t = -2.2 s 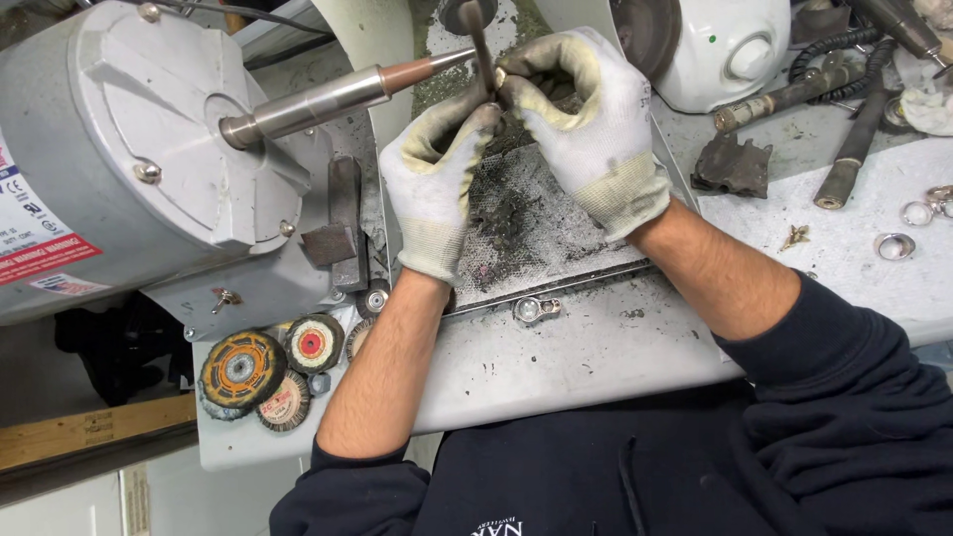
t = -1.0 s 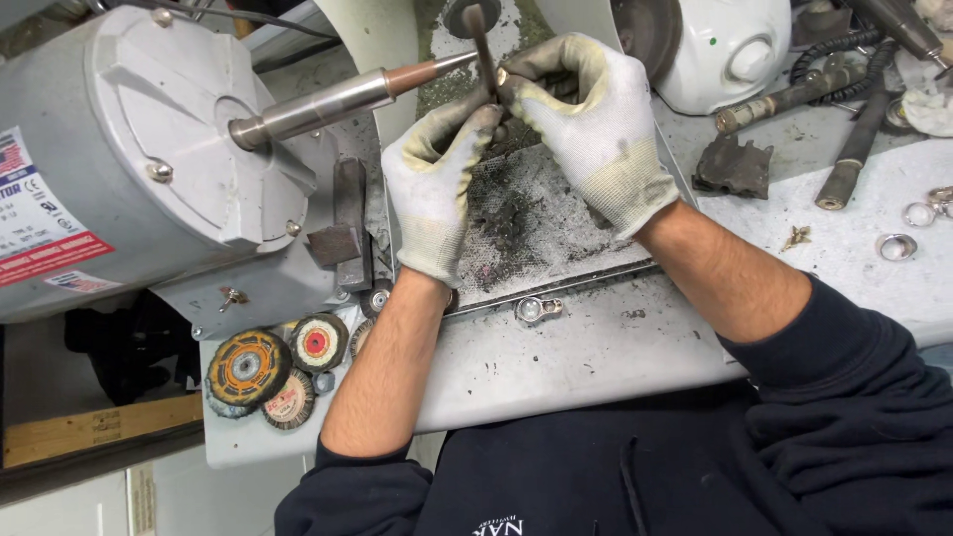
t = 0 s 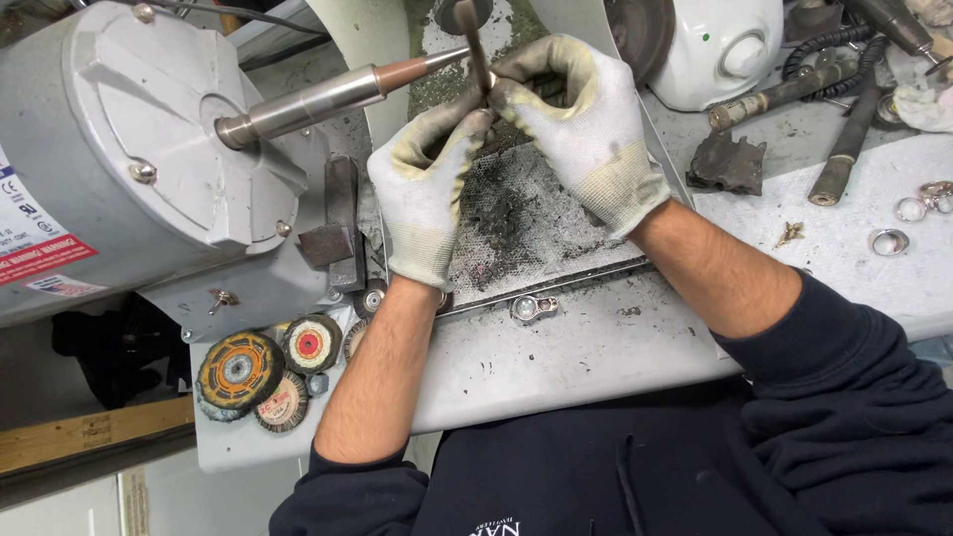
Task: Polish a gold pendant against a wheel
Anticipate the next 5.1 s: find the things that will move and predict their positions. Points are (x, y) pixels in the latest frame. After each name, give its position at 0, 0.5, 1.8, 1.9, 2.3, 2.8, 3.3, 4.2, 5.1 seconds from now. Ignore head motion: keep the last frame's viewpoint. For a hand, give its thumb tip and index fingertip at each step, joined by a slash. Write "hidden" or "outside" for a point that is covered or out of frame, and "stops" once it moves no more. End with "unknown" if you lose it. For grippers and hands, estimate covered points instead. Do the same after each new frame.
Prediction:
small gold pendant: (493, 80) (493, 79) (466, 118) (465, 125) (471, 119) (475, 110) (470, 100) (470, 101) (477, 97)
left hand: (487, 118)/(477, 98) (486, 116)/(478, 95) (462, 131)/(449, 113) (459, 136)/(446, 122) (462, 134)/(451, 143) (468, 127)/(445, 103) (461, 109)/(445, 102) stops
right hand: (498, 85)/(500, 74) (495, 84)/(500, 72) (472, 120)/(484, 104) (470, 127)/(484, 108) (478, 125)/(478, 108) (481, 114)/(469, 102) (487, 104)/(481, 99) (488, 104)/(475, 94) (499, 93)/(487, 87)

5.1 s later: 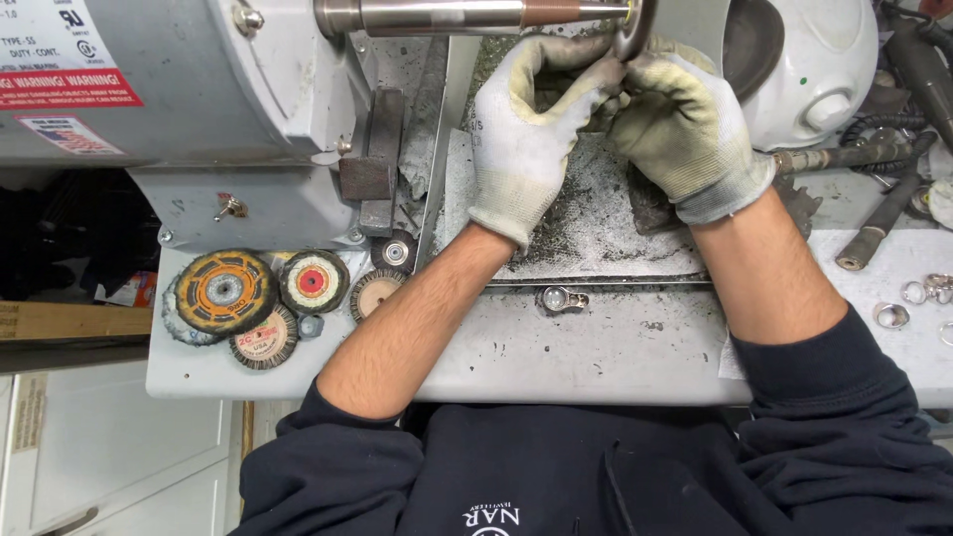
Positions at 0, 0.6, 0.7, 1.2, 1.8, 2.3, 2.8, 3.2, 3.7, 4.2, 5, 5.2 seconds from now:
small gold pendant: (621, 60) (616, 56) (612, 54) (617, 60) (614, 60) (615, 57) (623, 65) (626, 61) (625, 101) (614, 94) (606, 84) (611, 65)
left hand: (614, 64)/(594, 57) (608, 67)/(591, 56) (606, 68)/(588, 57) (607, 71)/(590, 63) (611, 70)/(592, 63) (612, 71)/(588, 72) (617, 71)/(596, 69) (617, 81)/(597, 75) (614, 113)/(605, 85) (605, 110)/(591, 111) (611, 98)/(585, 68) (613, 79)/(586, 61)
right hand: (632, 64)/(623, 54) (629, 69)/(627, 69) (623, 72)/(616, 67) (621, 65)/(608, 54) (622, 70)/(618, 67) (629, 74)/(620, 73) (631, 73)/(613, 77) (630, 77)/(619, 79) (620, 92)/(628, 85) (608, 99)/(615, 88) (615, 89)/(584, 78) (622, 74)/(603, 62)

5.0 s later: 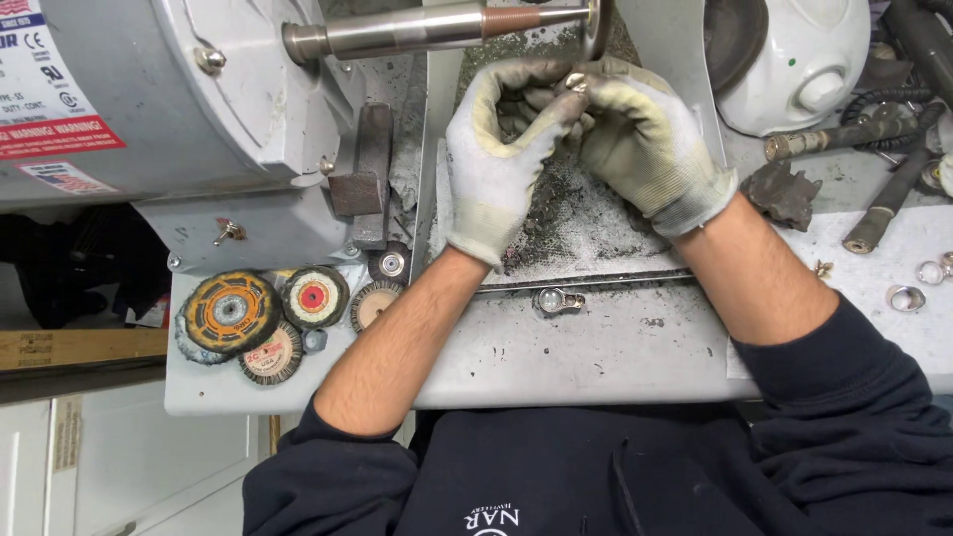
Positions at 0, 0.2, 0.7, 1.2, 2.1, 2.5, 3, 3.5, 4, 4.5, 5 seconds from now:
small gold pendant: (576, 82) (579, 63) (585, 62) (593, 64) (593, 59) (595, 61) (591, 60) (595, 50) (590, 56) (603, 68) (595, 101)
left hand: (579, 97)/(550, 69) (581, 77)/(553, 61) (584, 69)/(553, 63) (590, 74)/(559, 65) (598, 72)/(564, 70) (601, 74)/(566, 71) (596, 74)/(565, 73) (596, 68)/(564, 71) (595, 69)/(562, 73) (598, 82)/(570, 80) (584, 117)/(568, 98)
right hand: (588, 85)/(557, 77) (593, 71)/(573, 60) (602, 65)/(587, 58) (602, 64)/(585, 52) (606, 56)/(597, 55) (603, 64)/(588, 52) (603, 70)/(592, 53) (603, 66)/(587, 50) (602, 63)/(590, 51) (611, 73)/(597, 61) (600, 99)/(592, 88)

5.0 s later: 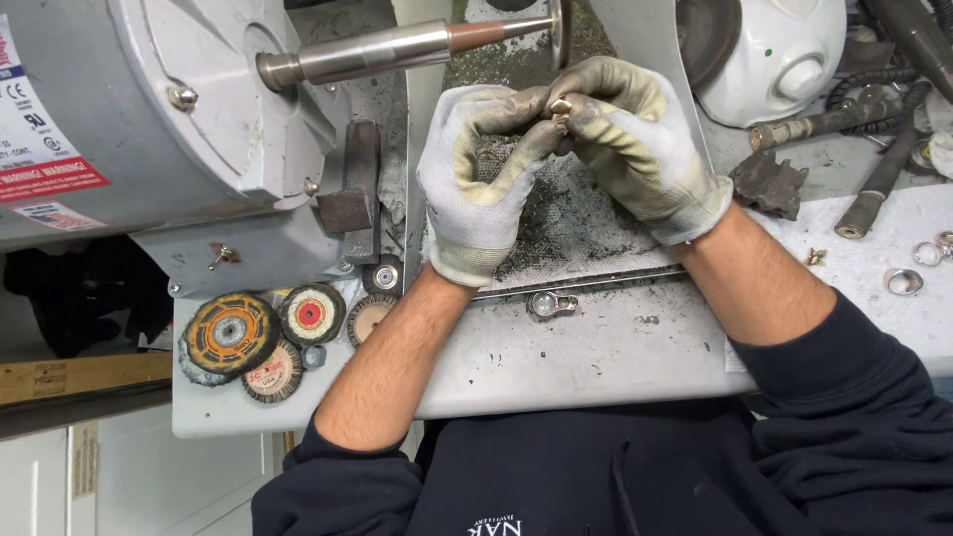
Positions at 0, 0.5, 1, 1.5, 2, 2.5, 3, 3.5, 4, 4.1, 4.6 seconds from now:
small gold pendant: (560, 110) (559, 107) (551, 105) (541, 100) (535, 97) (545, 86) (543, 69) (547, 65) (550, 56) stops
left hand: (547, 128)/(530, 110) (549, 125)/(544, 93) (534, 112)/(532, 96) (525, 107)/(519, 96) (520, 99)/(511, 95) (526, 84)/(521, 83) (538, 82)/(527, 65) (545, 70)/(531, 49) stops
right hand: (567, 107)/(559, 97) (558, 110)/(563, 93) (546, 114)/(571, 103) (545, 106)/(559, 87) (547, 94)/(555, 72) (552, 93)/(559, 80) (550, 81)/(566, 70) (554, 63)/(559, 42) (552, 75)/(561, 49) (550, 78)/(562, 55) (551, 75)/(568, 54)

